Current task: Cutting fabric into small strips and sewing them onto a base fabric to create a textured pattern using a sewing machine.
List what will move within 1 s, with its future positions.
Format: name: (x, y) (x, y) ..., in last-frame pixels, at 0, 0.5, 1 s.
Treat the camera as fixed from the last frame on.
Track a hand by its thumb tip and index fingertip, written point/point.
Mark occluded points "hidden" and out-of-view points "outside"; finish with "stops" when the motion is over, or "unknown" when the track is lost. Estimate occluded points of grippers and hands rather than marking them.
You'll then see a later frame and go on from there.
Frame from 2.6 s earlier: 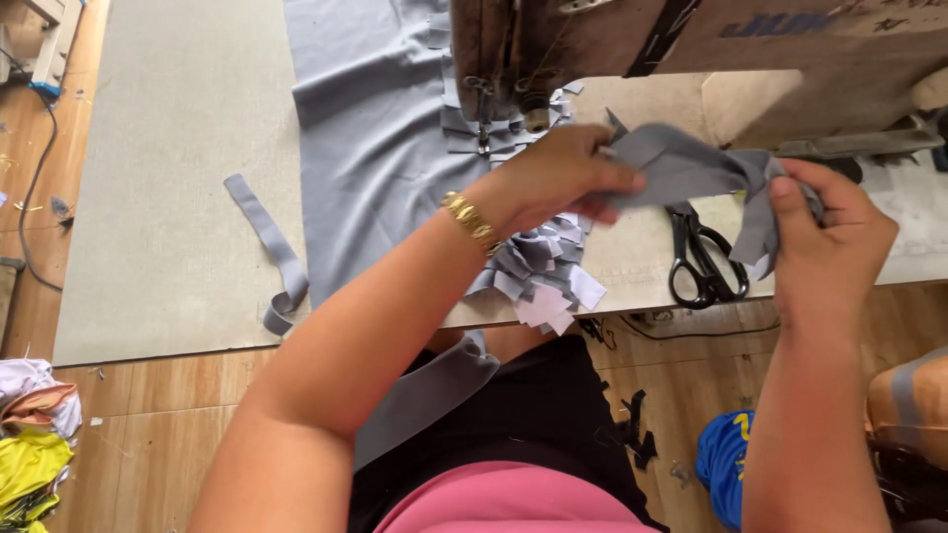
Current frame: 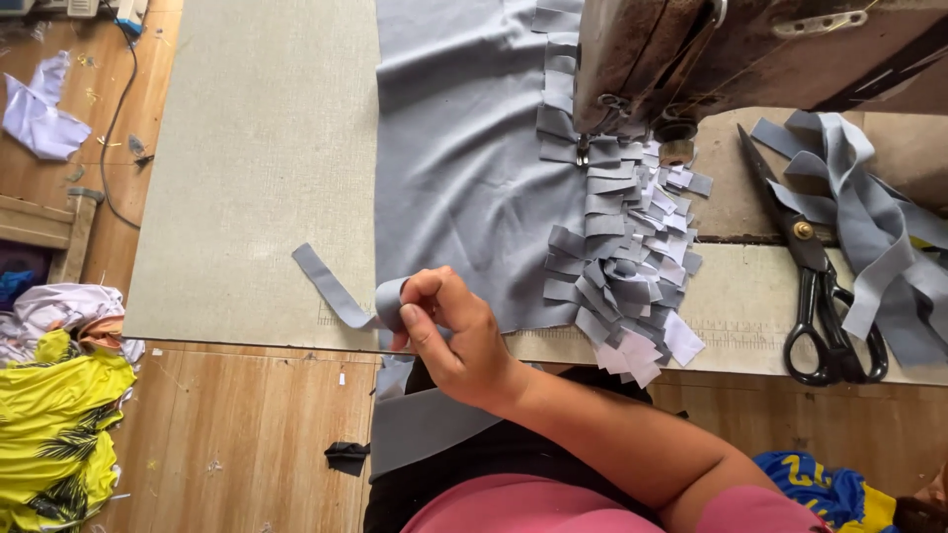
single gray fabric strip: (355, 311) (357, 316) (550, 334)
right hand: (408, 309)/(403, 310) (409, 337)/(405, 336) (630, 339)/(628, 346)

